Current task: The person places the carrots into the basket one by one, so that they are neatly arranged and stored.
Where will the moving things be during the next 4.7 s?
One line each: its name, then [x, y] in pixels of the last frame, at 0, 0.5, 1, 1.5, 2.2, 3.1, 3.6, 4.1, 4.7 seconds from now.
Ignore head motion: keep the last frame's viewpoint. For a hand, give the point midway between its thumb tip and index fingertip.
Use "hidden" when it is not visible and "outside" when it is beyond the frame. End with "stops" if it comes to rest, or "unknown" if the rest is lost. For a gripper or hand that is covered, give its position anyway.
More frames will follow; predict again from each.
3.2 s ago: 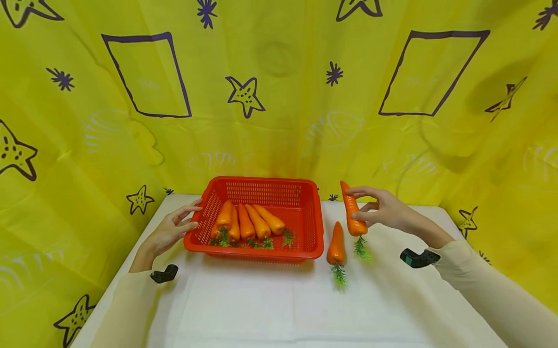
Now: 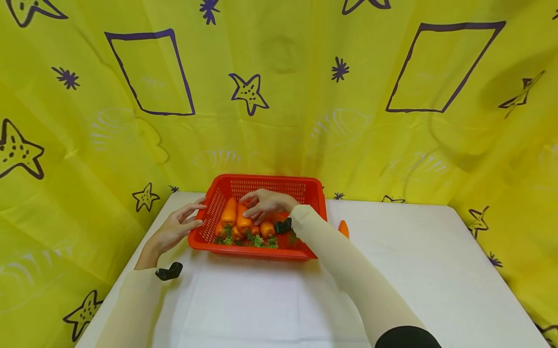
orange toy carrot with green leaves: [344, 230] [344, 230] [344, 230] [344, 230] [344, 230] [344, 230] [339, 243] stops
right hand: [245, 209] [260, 207] [290, 200] [331, 200] [365, 213] [347, 227] [342, 234] stops

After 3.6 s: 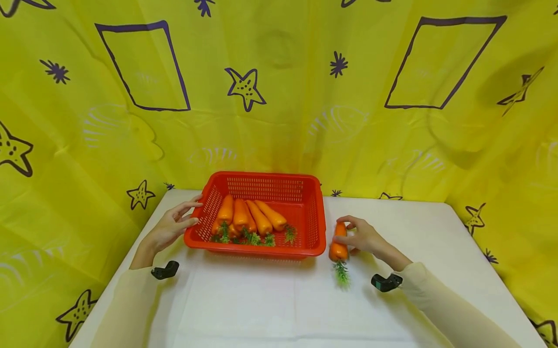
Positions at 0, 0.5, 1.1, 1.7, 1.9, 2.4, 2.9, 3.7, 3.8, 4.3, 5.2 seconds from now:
orange toy carrot with green leaves: [339, 243] [340, 243] [341, 244] [348, 243] [351, 237] [364, 222] [373, 205] [344, 195] [336, 194] [296, 196] [259, 209]
right hand: [339, 232] [338, 235] [339, 235] [343, 232] [347, 225] [361, 212] [374, 195] [345, 188] [337, 186] [294, 188] [256, 202]

